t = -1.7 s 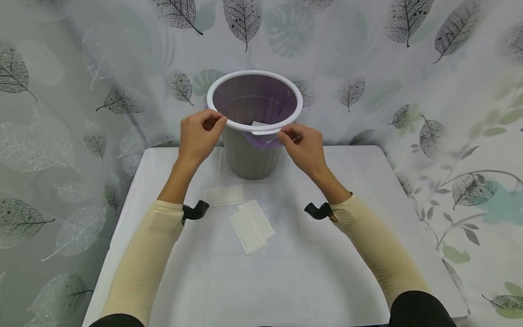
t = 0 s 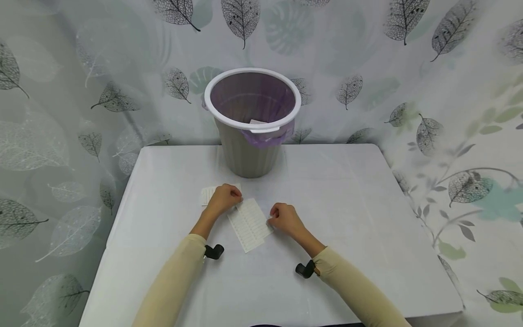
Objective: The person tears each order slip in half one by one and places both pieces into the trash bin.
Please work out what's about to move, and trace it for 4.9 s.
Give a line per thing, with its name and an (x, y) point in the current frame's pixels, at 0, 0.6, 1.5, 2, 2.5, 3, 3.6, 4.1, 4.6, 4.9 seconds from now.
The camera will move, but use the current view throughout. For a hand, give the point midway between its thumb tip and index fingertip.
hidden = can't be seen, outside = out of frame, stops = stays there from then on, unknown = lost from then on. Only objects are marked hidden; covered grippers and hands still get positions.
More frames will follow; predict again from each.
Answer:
white paper order slip: (255, 219) (254, 219) (257, 208) (257, 191) (259, 181) stops
left hand: (243, 198) (245, 205) (244, 195) (241, 182) (242, 174) (251, 168) stops
right hand: (273, 219) (270, 226) (271, 203) (271, 183) (269, 170) (267, 168) stops

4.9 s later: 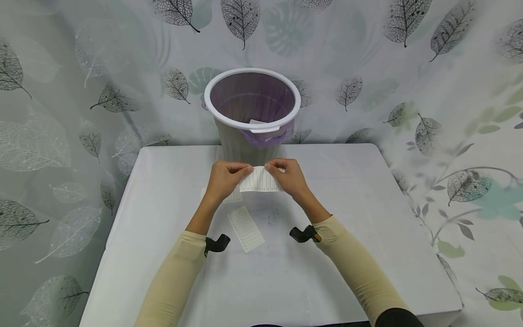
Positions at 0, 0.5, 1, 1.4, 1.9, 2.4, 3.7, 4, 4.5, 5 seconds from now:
white paper order slip: (260, 180) (259, 178) (259, 177) (258, 176) (258, 175) (258, 175) (256, 175) (255, 175) (251, 179) (247, 177)
left hand: (255, 168) (252, 166) (251, 165) (250, 165) (250, 166) (250, 166) (249, 167) (248, 167) (247, 167) (242, 163)
right hand: (268, 166) (271, 165) (274, 164) (273, 164) (275, 164) (277, 165) (281, 164) (281, 164) (282, 164) (287, 162)

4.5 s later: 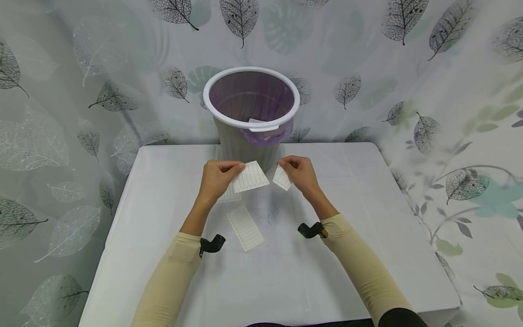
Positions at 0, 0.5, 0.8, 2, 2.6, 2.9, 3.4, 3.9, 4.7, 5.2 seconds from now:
white paper order slip: (250, 177) (246, 175) (240, 160) (238, 99) hidden hidden hidden hidden hidden hidden
small torn piece of order slip: (282, 178) (287, 175) (294, 162) (269, 101) hidden hidden hidden hidden hidden hidden
left hand: (246, 165) (241, 162) (235, 145) (233, 83) (229, 85) (218, 98) (216, 139) (229, 183) (239, 214) (240, 216)
right hand: (281, 163) (286, 160) (291, 144) (271, 82) (275, 93) (280, 107) (269, 146) (253, 189) (256, 219) (256, 219)

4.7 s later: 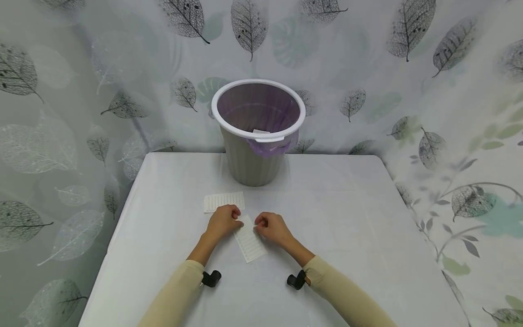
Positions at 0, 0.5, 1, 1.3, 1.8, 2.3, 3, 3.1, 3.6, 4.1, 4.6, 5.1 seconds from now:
white paper order slip: (249, 239) (251, 240) (254, 228) (255, 218) (254, 213) (255, 213) (258, 207) (258, 207) (257, 201) (257, 198) (257, 197) (257, 193)
left hand: (242, 221) (243, 223) (244, 216) (243, 208) (249, 202) (256, 200) (258, 194) (258, 194) (255, 190) (253, 188) stops
right hand: (259, 227) (259, 227) (265, 215) (263, 208) (262, 202) (259, 201) (261, 195) (261, 195) (263, 192) (267, 190) stops

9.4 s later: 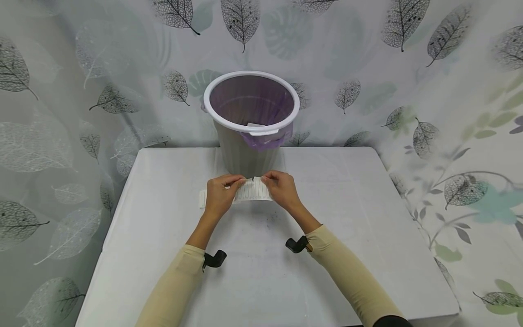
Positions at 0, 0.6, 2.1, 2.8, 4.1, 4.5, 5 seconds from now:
white paper order slip: (253, 189) (253, 189) (252, 188) (251, 187) (240, 186) (235, 166) (230, 134)
torn half of order slip: hidden hidden hidden hidden (273, 182) (280, 169) (281, 134)
left hand: (248, 180) (248, 180) (246, 181) (247, 182) (242, 173) (236, 152) (232, 117)
right hand: (264, 179) (264, 178) (268, 178) (270, 177) (276, 172) (283, 156) (284, 121)

